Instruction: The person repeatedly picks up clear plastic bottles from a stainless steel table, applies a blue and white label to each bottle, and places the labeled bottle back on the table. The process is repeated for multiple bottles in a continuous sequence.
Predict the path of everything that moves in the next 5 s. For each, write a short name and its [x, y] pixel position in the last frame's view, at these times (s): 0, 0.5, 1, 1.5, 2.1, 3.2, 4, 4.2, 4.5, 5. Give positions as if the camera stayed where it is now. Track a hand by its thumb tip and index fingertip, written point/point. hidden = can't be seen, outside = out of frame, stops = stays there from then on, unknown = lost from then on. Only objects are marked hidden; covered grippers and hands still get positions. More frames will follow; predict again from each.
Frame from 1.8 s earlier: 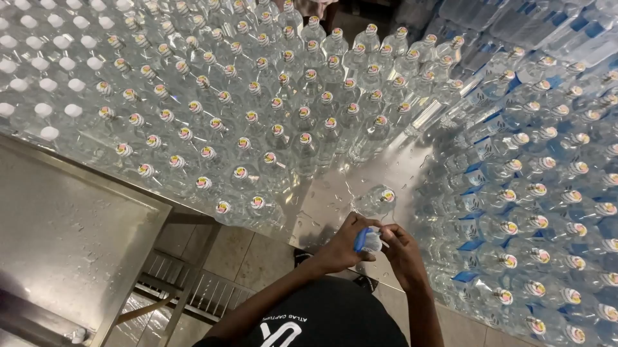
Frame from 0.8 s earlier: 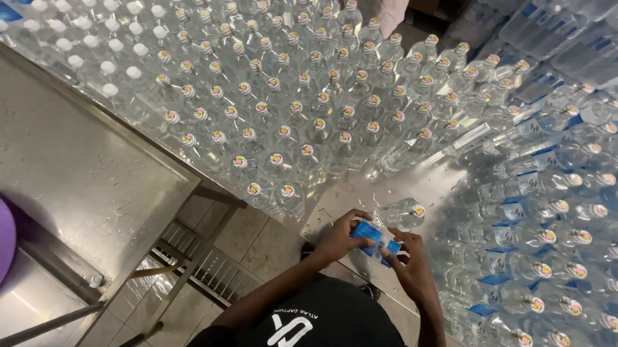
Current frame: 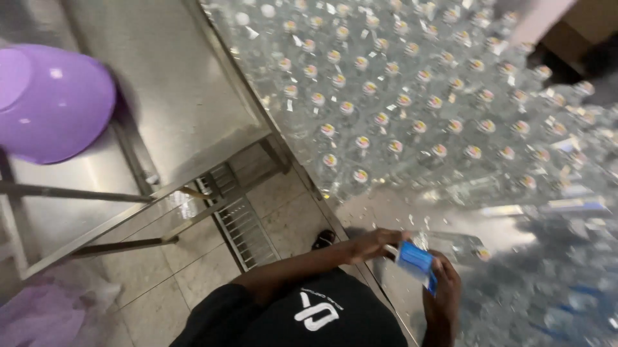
clear plastic bottle: [458, 248] [458, 248] [458, 248] [458, 248] [462, 251] [456, 247] [462, 259] [485, 262] [578, 253] outside
blue and white label sleeve: [416, 262] [443, 268] [497, 255] [493, 248] [496, 252] [466, 247] [465, 259] [486, 261] [572, 253] [606, 240]
left hand: [405, 236]/[417, 246] [437, 237]/[435, 249] [494, 253]/[488, 229] [490, 236]/[491, 233] [483, 235]/[490, 236] [462, 229]/[462, 231] [442, 264]/[463, 240] [467, 272]/[482, 244] [550, 267]/[555, 236] [577, 247]/[577, 222]
right hand: [435, 260]/[421, 259] [476, 279]/[457, 270] [519, 256]/[502, 262] [523, 262]/[525, 254] [481, 266]/[504, 258] [443, 256]/[478, 257] [446, 259]/[480, 262] [465, 299]/[495, 293] outside outside

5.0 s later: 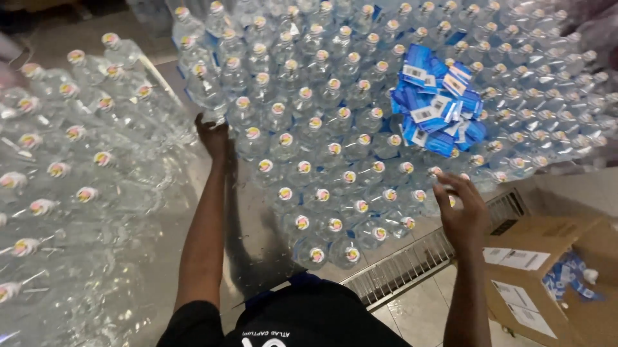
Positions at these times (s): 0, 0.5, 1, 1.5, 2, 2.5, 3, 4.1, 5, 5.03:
clear plastic bottle: [123, 198] [123, 198] [123, 198] [123, 198] [123, 198] [116, 199] [152, 250] [123, 295] stops
blue and white label sleeve: hidden [433, 120] [398, 153] [217, 263] [161, 306] [118, 337] [121, 330] [148, 328] [125, 282] [125, 280]
left hand: [224, 118]/[198, 110] [218, 220]/[206, 209] [230, 227]/[238, 217] [197, 253]/[210, 250] [124, 301]/[162, 306] [110, 341]/[102, 336] [137, 326]/[122, 317] [148, 337]/[133, 311] [98, 294]/[88, 281] [97, 291]/[89, 279]
right hand: [436, 187]/[438, 178] [432, 131]/[432, 128] [412, 149]/[421, 146] [218, 248]/[234, 238] [157, 271]/[180, 285] [88, 229]/[124, 189] [129, 278]/[157, 233] [163, 330]/[161, 306] [157, 271]/[150, 255] [158, 269]/[151, 254]

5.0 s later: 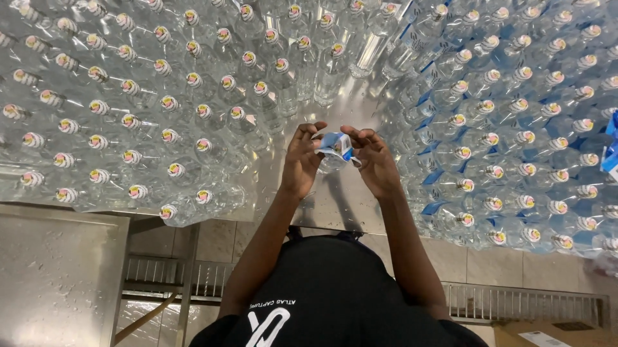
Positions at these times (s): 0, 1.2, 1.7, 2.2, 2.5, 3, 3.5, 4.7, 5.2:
clear plastic bottle: [334, 156] [337, 149] [337, 151] [334, 154] [333, 155] [335, 155] [339, 143] [379, 154] [395, 77]
blue and white label sleeve: [334, 146] [339, 146] [336, 152] [332, 156] [329, 158] [331, 160] [338, 149] [373, 159] [390, 84]
left hand: [320, 141]/[313, 131] [322, 141]/[330, 131] [318, 142]/[327, 136] [316, 152]/[323, 139] [313, 150]/[317, 148] [313, 150]/[316, 150] [318, 132]/[320, 135] [362, 168]/[367, 139] [391, 103]/[374, 71]
right hand: [355, 152]/[361, 136] [344, 159]/[353, 139] [334, 167]/[354, 140] [330, 171]/[351, 143] [327, 174]/[353, 140] [331, 173]/[352, 145] [326, 170]/[344, 147] [361, 167]/[382, 148] [453, 230]/[446, 200]

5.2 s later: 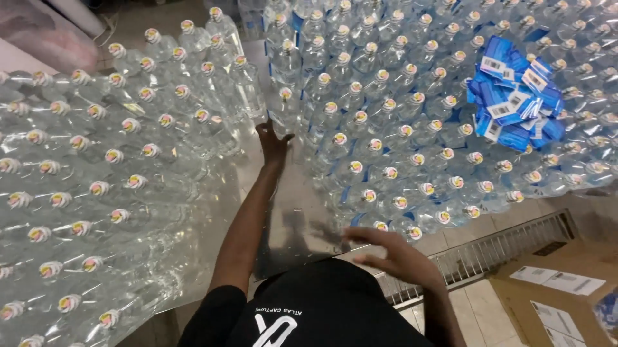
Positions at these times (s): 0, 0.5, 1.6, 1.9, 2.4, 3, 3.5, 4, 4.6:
clear plastic bottle: [283, 111] [295, 93] [258, 114] [258, 114] [258, 114] hidden hidden hidden hidden
blue and white label sleeve: [281, 119] [295, 102] [257, 122] [257, 122] [257, 122] hidden hidden hidden hidden
clear plastic bottle: [217, 135] [217, 135] [217, 135] [217, 135] [214, 126] [251, 202] [254, 212] stops
blue and white label sleeve: hidden [515, 106] [273, 235] [243, 250] [215, 270] [203, 267] [250, 263] [244, 286] [251, 254]
left hand: [292, 134]/[264, 110] [298, 136]/[283, 111] [265, 205]/[280, 228] [208, 241]/[239, 243] [208, 271]/[199, 264] [220, 270]/[197, 252] [274, 278]/[243, 242] [270, 301]/[240, 268] [242, 276]/[228, 251]
right hand: [355, 261]/[343, 231] [496, 122]/[504, 109] [252, 253]/[263, 251] [232, 211]/[249, 223] [204, 152]/[235, 120] [236, 238]/[262, 211] [252, 257]/[253, 253] [237, 284]/[230, 273] [270, 249]/[274, 244]

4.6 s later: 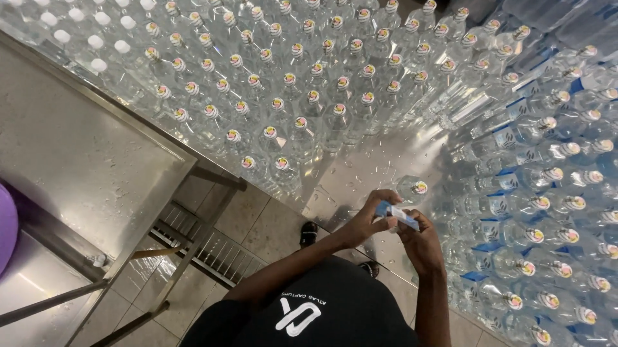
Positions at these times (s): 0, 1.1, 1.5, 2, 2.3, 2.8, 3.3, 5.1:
blue and white label sleeve: [397, 215] [425, 185] [426, 189] [415, 191] [409, 195] [402, 195] [410, 196] hidden
clear plastic bottle: [479, 104] [479, 104] [479, 104] [479, 104] [479, 104] [479, 104] [479, 104] [461, 101]
left hand: [395, 222]/[397, 197] [420, 174]/[422, 168] [423, 173]/[423, 169] [402, 182]/[411, 175] [400, 178]/[407, 172] [392, 179]/[396, 180] [402, 179]/[407, 167] [461, 152]/[468, 142]
right hand: [401, 226]/[408, 225] [440, 192]/[441, 186] [434, 196]/[441, 190] [408, 202]/[433, 188] [398, 203]/[433, 187] [393, 204]/[436, 187] [398, 199]/[432, 193] outside/[615, 323]

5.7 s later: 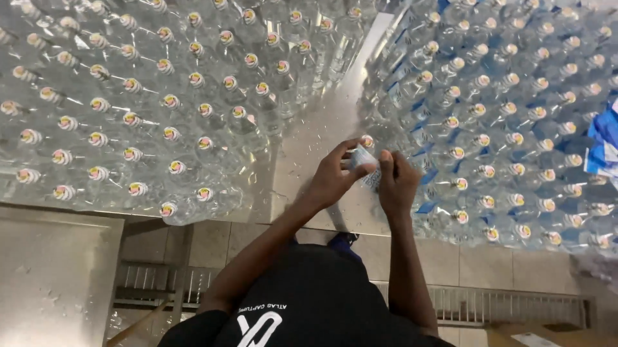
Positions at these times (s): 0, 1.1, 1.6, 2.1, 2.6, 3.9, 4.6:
blue and white label sleeve: [367, 165] [388, 204] [393, 197] [370, 194] [354, 190] [373, 141] [364, 145]
left hand: [369, 162]/[364, 148] [389, 205]/[381, 176] [393, 193]/[381, 176] [373, 194]/[366, 185] [337, 170]/[340, 178] [384, 129]/[377, 132] [351, 143]/[356, 130]
right hand: [387, 152]/[384, 170] [405, 168]/[406, 186] [415, 178]/[409, 183] [375, 198]/[381, 186] [364, 182]/[360, 188] [390, 137]/[388, 135] [377, 142]/[373, 131]

